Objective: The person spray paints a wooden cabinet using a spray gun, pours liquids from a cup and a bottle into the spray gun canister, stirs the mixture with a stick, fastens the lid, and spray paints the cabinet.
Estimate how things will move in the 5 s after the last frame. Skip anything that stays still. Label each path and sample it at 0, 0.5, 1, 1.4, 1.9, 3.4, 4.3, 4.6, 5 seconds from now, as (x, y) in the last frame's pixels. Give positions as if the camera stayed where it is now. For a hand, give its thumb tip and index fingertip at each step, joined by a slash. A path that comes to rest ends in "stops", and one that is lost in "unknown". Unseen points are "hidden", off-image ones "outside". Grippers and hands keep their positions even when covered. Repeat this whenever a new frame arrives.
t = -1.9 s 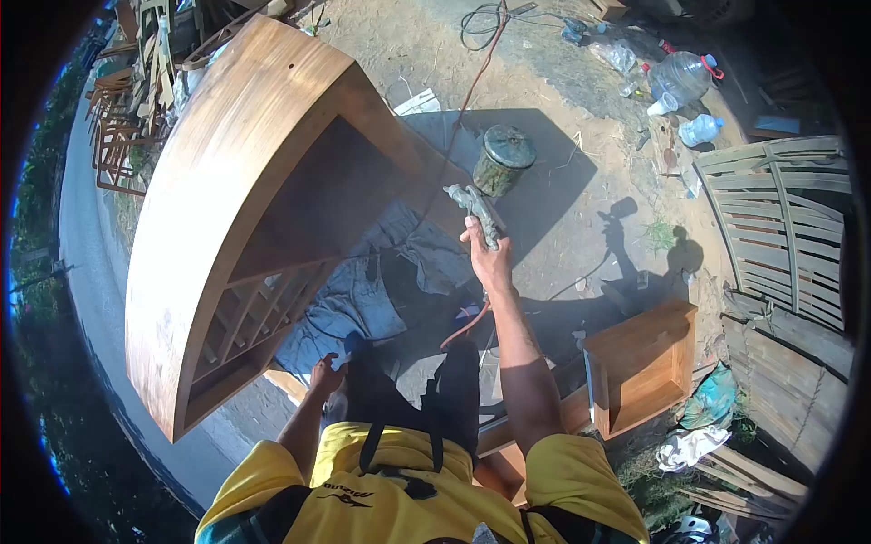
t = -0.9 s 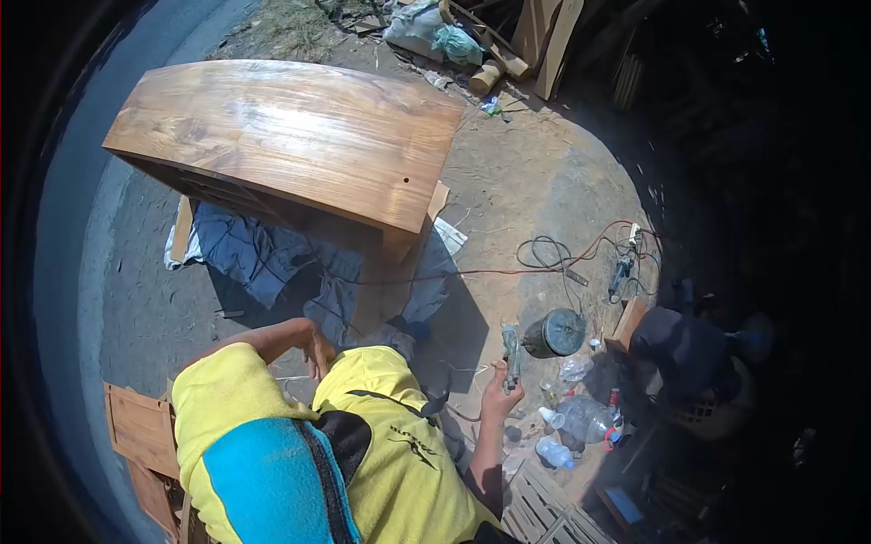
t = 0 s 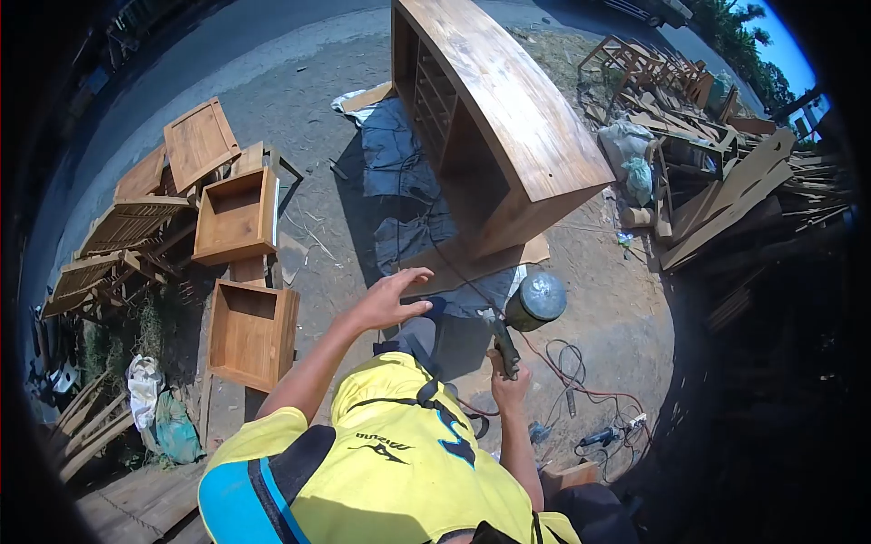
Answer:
metal spray gun with canister: (517, 324) (400, 315) (370, 285) (412, 340) (448, 350) (470, 398) (491, 418) (489, 413) (489, 407)
round metal canister lid: (543, 295) (402, 288) (374, 265) (415, 332) (458, 342) (496, 404) (500, 427) (498, 423) (499, 416)
wooden stirring stick: hidden hidden hidden hidden hidden (448, 518) (417, 475) (416, 489) (443, 486)
left hand: (429, 313)/(430, 275) (414, 330)/(393, 270) (384, 290)/(362, 244) (428, 340)/(418, 296) (455, 353)/(450, 308) (453, 404)/(508, 399) (478, 419)/(503, 421) (477, 414)/(501, 417) (478, 407)/(504, 411)
right hand: (491, 354)/(495, 351) (387, 356)/(394, 341) (405, 320)/(426, 285) (402, 351)/(423, 299) (437, 356)/(470, 313) (496, 435)/(500, 428) (398, 463)/(394, 466) (403, 481)/(401, 482) (440, 492)/(439, 496)

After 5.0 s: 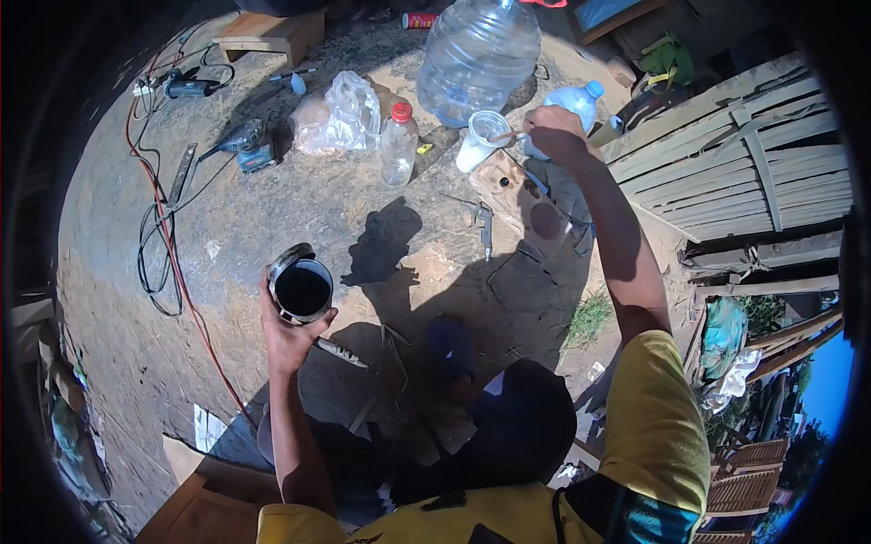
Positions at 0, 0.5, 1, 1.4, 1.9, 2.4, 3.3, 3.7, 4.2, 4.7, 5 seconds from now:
metal spray gun with canister: (305, 298) (310, 310) (314, 307) (309, 303) (301, 299) (313, 307) (299, 350) (299, 351) (305, 345) (335, 312) (372, 264)
round metal canister lid: (288, 257) (293, 269) (302, 264) (297, 260) (286, 258) (292, 266) (264, 317) (264, 314) (272, 310) (321, 264) (371, 219)
wooden stirring stick: (512, 136) (495, 131) (550, 157) (554, 220) (558, 206) stops
clear plastic cup of white liquid: (483, 140) (483, 140) (483, 140) (483, 140) (483, 137) (493, 176) (340, 304) (328, 309) (346, 299) (485, 213) (504, 129)
left hand: (334, 312)/(271, 264) (337, 324)/(271, 274) (344, 323)/(282, 271) (340, 320)/(282, 268) (333, 313)/(271, 267) (342, 319)/(274, 269) (331, 347)/(257, 300) (333, 348)/(261, 298) (338, 351)/(266, 293) (362, 327)/(302, 264) (391, 285)/(348, 219)
right hand: (528, 127)/(533, 120) (497, 133)/(502, 116) (585, 167)/(584, 164) (563, 240)/(563, 241) (465, 141)/(498, 126) (474, 188)/(492, 158) (369, 326)/(322, 256) (376, 322)/(318, 255) (376, 326)/(348, 253) (468, 221)/(491, 178) (487, 127)/(515, 114)

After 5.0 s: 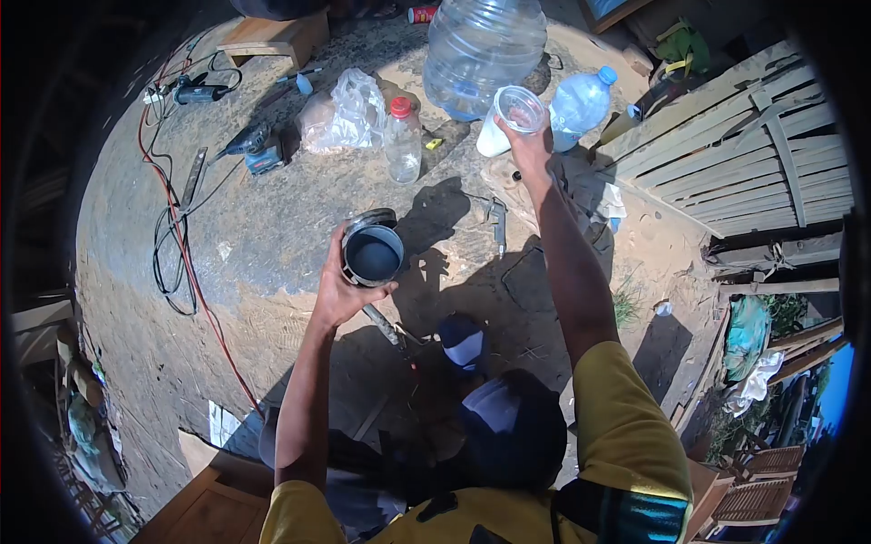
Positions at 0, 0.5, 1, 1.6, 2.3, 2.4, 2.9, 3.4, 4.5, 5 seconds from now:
metal spray gun with canister: (373, 265) (426, 216) (445, 209) (448, 208) (440, 214) (442, 212) (441, 225) stops
round metal canister lid: (370, 219) (433, 177) (468, 177) (476, 205) stops
clear plastic cup of white liquid: (512, 120) (493, 119) stops
small clear plastic bottle with red neck ring: (403, 143) (403, 143) (403, 143) (403, 143) (403, 137) (411, 127) (546, 149) (506, 233) (530, 202) (533, 191)
red bottle cap: (401, 105) (401, 105) (401, 105) (401, 105) (402, 100) (420, 86) (582, 101) (504, 206) (460, 197) (456, 195)
left hand: (394, 286)/(349, 219) (440, 238)/(414, 173) (456, 229)/(440, 170) (462, 226)/(454, 181) (451, 228)/(443, 180) (450, 229)/(443, 181) (446, 207)/(414, 150) (494, 223)/(505, 194) (465, 214)/(454, 177) (463, 211)/(449, 173)
right hand: (494, 118)/(523, 104) (479, 124)/(507, 109) (467, 171)/(468, 173) (498, 192)/(501, 189) (387, 150)/(411, 112) (395, 138)/(421, 99) (522, 151)/(567, 111) (495, 253)/(517, 196) (516, 222)/(504, 173) (521, 211)/(499, 164)

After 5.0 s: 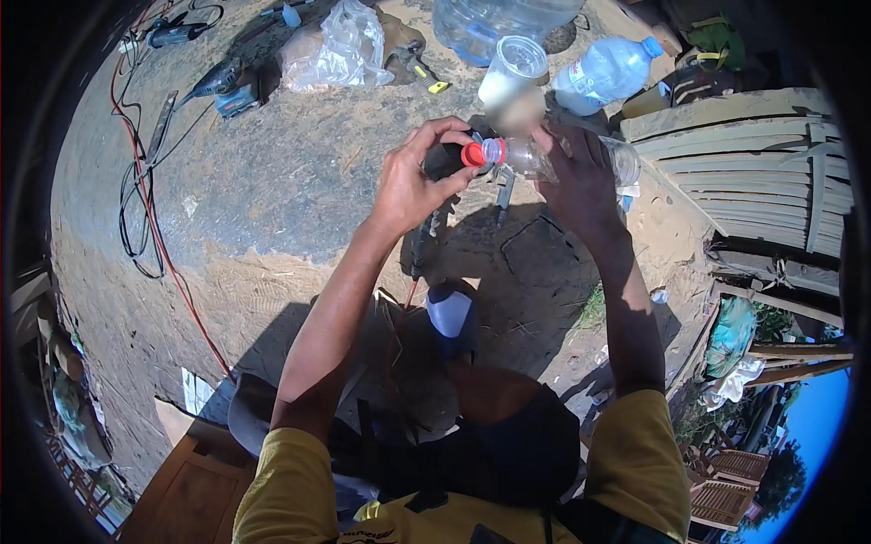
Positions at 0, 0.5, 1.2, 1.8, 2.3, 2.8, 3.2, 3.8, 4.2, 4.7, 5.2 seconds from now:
small clear plastic bottle with red neck ring: (561, 159) (564, 151) (566, 146) (552, 160) (564, 172) (560, 177) (557, 166) (564, 152) (567, 149) stops
red bottle cap: (472, 155) (470, 152) (471, 151) (470, 139) (457, 131) (466, 135) (472, 138) stops
left hand: (474, 173)/(461, 124) (471, 170)/(458, 121) (473, 170)/(458, 122) (470, 159)/(455, 113) (443, 139)/(466, 107) (457, 139)/(478, 123) (469, 153)/(464, 110) (478, 159)/(475, 115) stops
right hand: (542, 180)/(528, 122) (546, 174)/(526, 117) (547, 170)/(527, 114) (544, 179)/(549, 121) (546, 190)/(568, 137) (537, 191)/(557, 137) (538, 181)/(542, 128) (544, 170)/(532, 118) (544, 167)/(530, 114) stops

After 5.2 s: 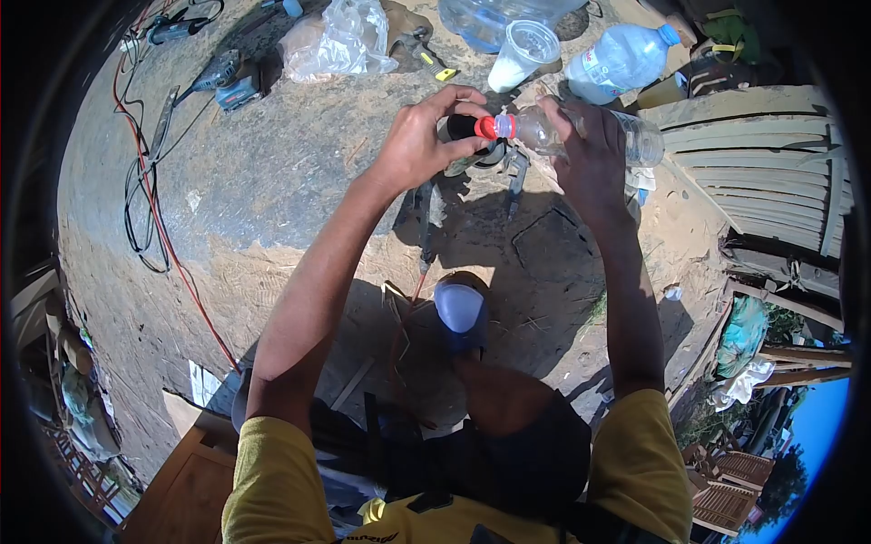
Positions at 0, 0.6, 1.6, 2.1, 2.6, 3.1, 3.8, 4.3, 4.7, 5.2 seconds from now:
small clear plastic bottle with red neck ring: (580, 135) (580, 135) (584, 135) (566, 140) (548, 150) (541, 158) (540, 162) (549, 175) (542, 173) (553, 134)
red bottle cap: (485, 128) (485, 127) (488, 128) (478, 124) (492, 113) (502, 106) (538, 115) (527, 121) (519, 126) (570, 93)
left hand: (483, 145)/(480, 99) (484, 145)/(481, 99) (486, 144)/(482, 101) (466, 140)/(476, 98) (478, 128)/(485, 85) (491, 122)/(490, 82) (515, 128)/(541, 99) (463, 124)/(500, 113) (499, 139)/(528, 95) (557, 120)/(591, 58)
right hand: (562, 154)/(541, 99) (559, 156)/(540, 99) (564, 156)/(548, 100) (553, 159)/(558, 104) (538, 173)/(559, 115) (529, 179)/(553, 122) (522, 190)/(556, 129) (535, 195)/(566, 141) (523, 190)/(556, 131) (532, 165)/(569, 95)

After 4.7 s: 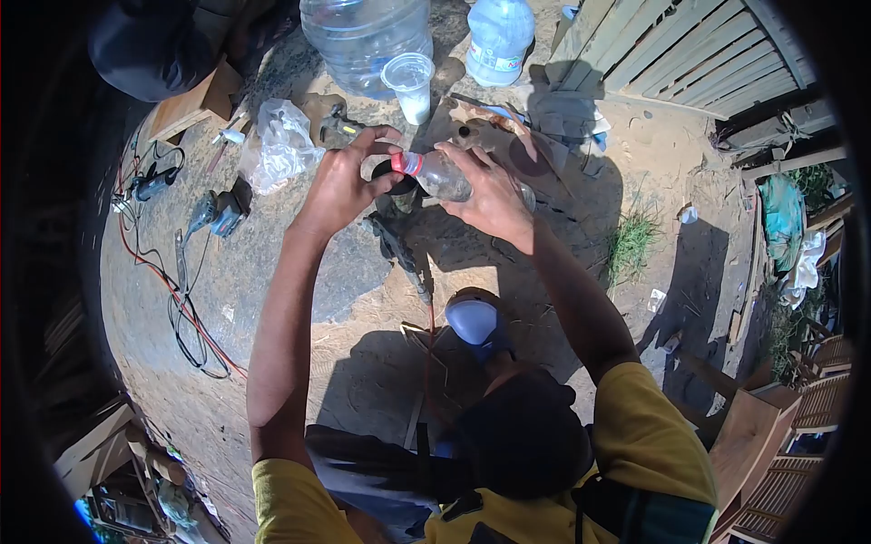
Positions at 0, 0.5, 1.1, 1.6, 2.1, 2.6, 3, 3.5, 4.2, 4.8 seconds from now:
metal spray gun with canister: (393, 207) (393, 207) (393, 199) (342, 288) (316, 377) (319, 376) (309, 383) (289, 390) (301, 383) (313, 353)
wooden stirring stick: (548, 163) (548, 163) (548, 163) (548, 163) (543, 149) (335, 228) (228, 308) (265, 423) (293, 394) (328, 340)
small clear plastic bottle with red neck ring: (457, 181) (433, 149) (368, 110) (371, 128) stops
red bottle cap: (397, 162) (384, 128) (349, 72) (350, 91) stops
left hand: (392, 179)/(392, 135) (393, 151)/(386, 88) (417, 205)/(375, 175) (374, 291)/(318, 254) (343, 376)/(292, 355) (342, 381)/(285, 354) (334, 390)/(277, 366) (314, 390)/(256, 373) (333, 387)/(271, 364) (337, 359)/(281, 337)
right hand: (447, 203)/(441, 143) (424, 186)/(424, 111) (350, 130)/(372, 77) (389, 149)/(406, 101) (563, 167)/(568, 161) (383, 290)/(375, 265) (281, 368)/(264, 343) (262, 423)/(258, 410) (279, 380)/(272, 374) (375, 327)/(366, 314)

